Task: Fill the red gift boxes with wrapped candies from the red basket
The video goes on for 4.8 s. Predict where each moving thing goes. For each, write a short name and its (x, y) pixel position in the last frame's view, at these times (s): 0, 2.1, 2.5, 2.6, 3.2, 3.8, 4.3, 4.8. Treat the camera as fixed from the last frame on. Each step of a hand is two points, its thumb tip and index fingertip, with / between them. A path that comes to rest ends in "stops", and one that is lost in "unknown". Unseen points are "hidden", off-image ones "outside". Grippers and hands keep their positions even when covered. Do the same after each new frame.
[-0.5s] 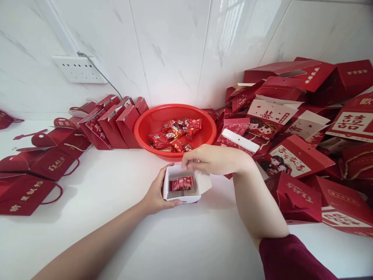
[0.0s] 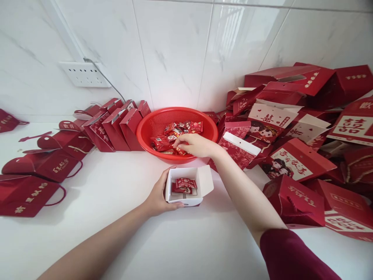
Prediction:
left hand: (183, 205)/(177, 168) (182, 204)/(177, 168) (179, 196)/(174, 164) (179, 197)/(175, 164) (181, 199)/(176, 165) (181, 198)/(176, 164) (182, 199)/(177, 165) (159, 182)/(165, 172)
right hand: (179, 145)/(173, 148) (150, 146)/(152, 149) unknown

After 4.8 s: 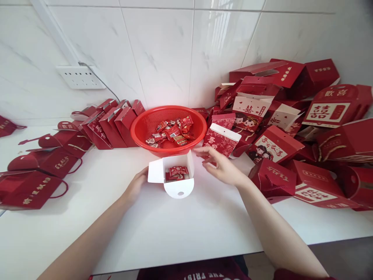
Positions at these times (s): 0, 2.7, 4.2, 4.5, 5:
red gift box with round gold emblem: (177, 175) outside hidden hidden hidden
red gift box with cord handles: (274, 179) (274, 179) (274, 179) (265, 172) (191, 185)
left hand: (153, 171)/(159, 164) (23, 201)/outside (188, 190)/(197, 176) (188, 190)/(196, 176) (192, 193)/(191, 165)
right hand: (203, 166)/(194, 151) (184, 184)/(180, 177) unknown

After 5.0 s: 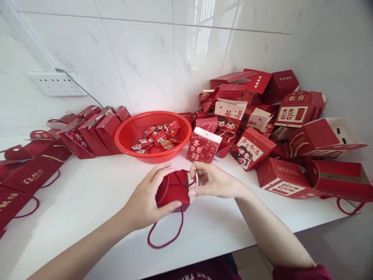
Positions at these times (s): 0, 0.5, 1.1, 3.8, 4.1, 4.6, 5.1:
red gift box with cord handles: (174, 191) (165, 197) (165, 195) (155, 189) stops
left hand: (176, 199)/(174, 170) (153, 186)/(155, 175) (149, 186)/(155, 175) (143, 109)/(158, 122) outside/(51, 138) (134, 165)/(133, 176) (160, 202)/(150, 167)
right hand: (188, 193)/(196, 182) (193, 163)/(190, 160) (177, 213)/(168, 186) (149, 127)/(145, 117) (261, 82)/(232, 122) (164, 149)/(168, 163) (154, 174)/(151, 170)

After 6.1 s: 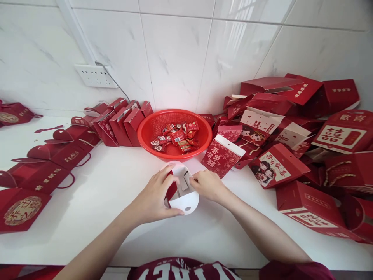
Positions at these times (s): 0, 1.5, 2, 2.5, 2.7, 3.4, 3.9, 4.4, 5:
red gift box with cord handles: (181, 192) (178, 181) (171, 179) (171, 176) (172, 176) (174, 183) (183, 186) (180, 184) (181, 183)
dark red candy with round white label: hidden hidden hidden hidden (164, 151) (181, 179) stops
left hand: (182, 212)/(178, 187) (175, 200)/(170, 163) (168, 197)/(168, 162) (170, 193)/(164, 159) (170, 192)/(165, 160) (173, 200)/(168, 162) (170, 198)/(173, 168) (176, 152)/(180, 151) (187, 130)/(192, 131)
right hand: (192, 178)/(197, 189) (222, 91)/(211, 129) (152, 146)/(157, 148) (155, 157)/(153, 158) (165, 152)/(154, 149) (179, 194)/(174, 168) (183, 202)/(193, 163) (180, 206)/(189, 164) (181, 206)/(187, 163)

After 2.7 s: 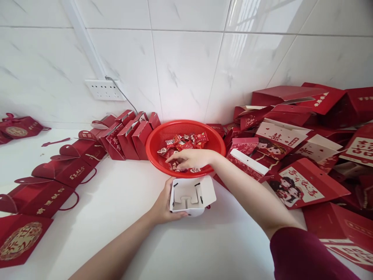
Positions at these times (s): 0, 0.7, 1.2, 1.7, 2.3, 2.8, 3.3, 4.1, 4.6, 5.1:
red gift box with cord handles: (188, 197) (192, 207) (203, 211) (198, 207) (199, 205) (198, 205) (198, 206) (200, 206) (198, 204) (196, 204)
dark red candy with round white label: (174, 165) (196, 198) stops
red and cream floral candy packet: hidden hidden hidden hidden hidden hidden (174, 161) (193, 209) stops
left hand: (187, 216)/(178, 177) (191, 227)/(182, 180) (189, 228)/(190, 188) (189, 167)/(192, 165) (199, 142)/(203, 143) (177, 172)/(176, 167) (183, 160)/(181, 161) (200, 161)/(206, 159) (186, 143)/(186, 142) unknown
right hand: (178, 169)/(166, 165) (201, 224)/(192, 190) (203, 231)/(211, 182) (200, 234)/(206, 183) (200, 235)/(204, 181) (201, 236)/(203, 183) (200, 234)/(202, 183) (200, 232)/(207, 182) (199, 235)/(201, 182) (200, 235)/(201, 183)

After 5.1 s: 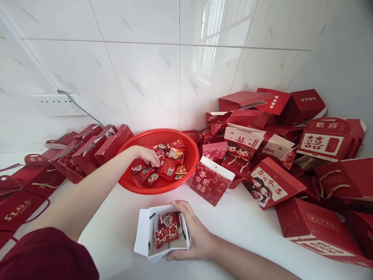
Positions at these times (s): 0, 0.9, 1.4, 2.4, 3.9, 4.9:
red gift box with cord handles: (166, 230) (166, 231) (168, 229) (166, 231) (167, 239) (176, 257)
red plastic basket: (157, 161) (157, 161) (157, 161) (151, 173) (158, 169) (158, 169)
red candy packet with gold lettering: hidden hidden hidden (172, 159) (165, 232) hidden
right hand: (170, 269)/(172, 202) (170, 269)/(170, 204) (172, 273)/(171, 204) (170, 275)/(170, 203) (213, 216)/(207, 205) (186, 247)/(185, 231)

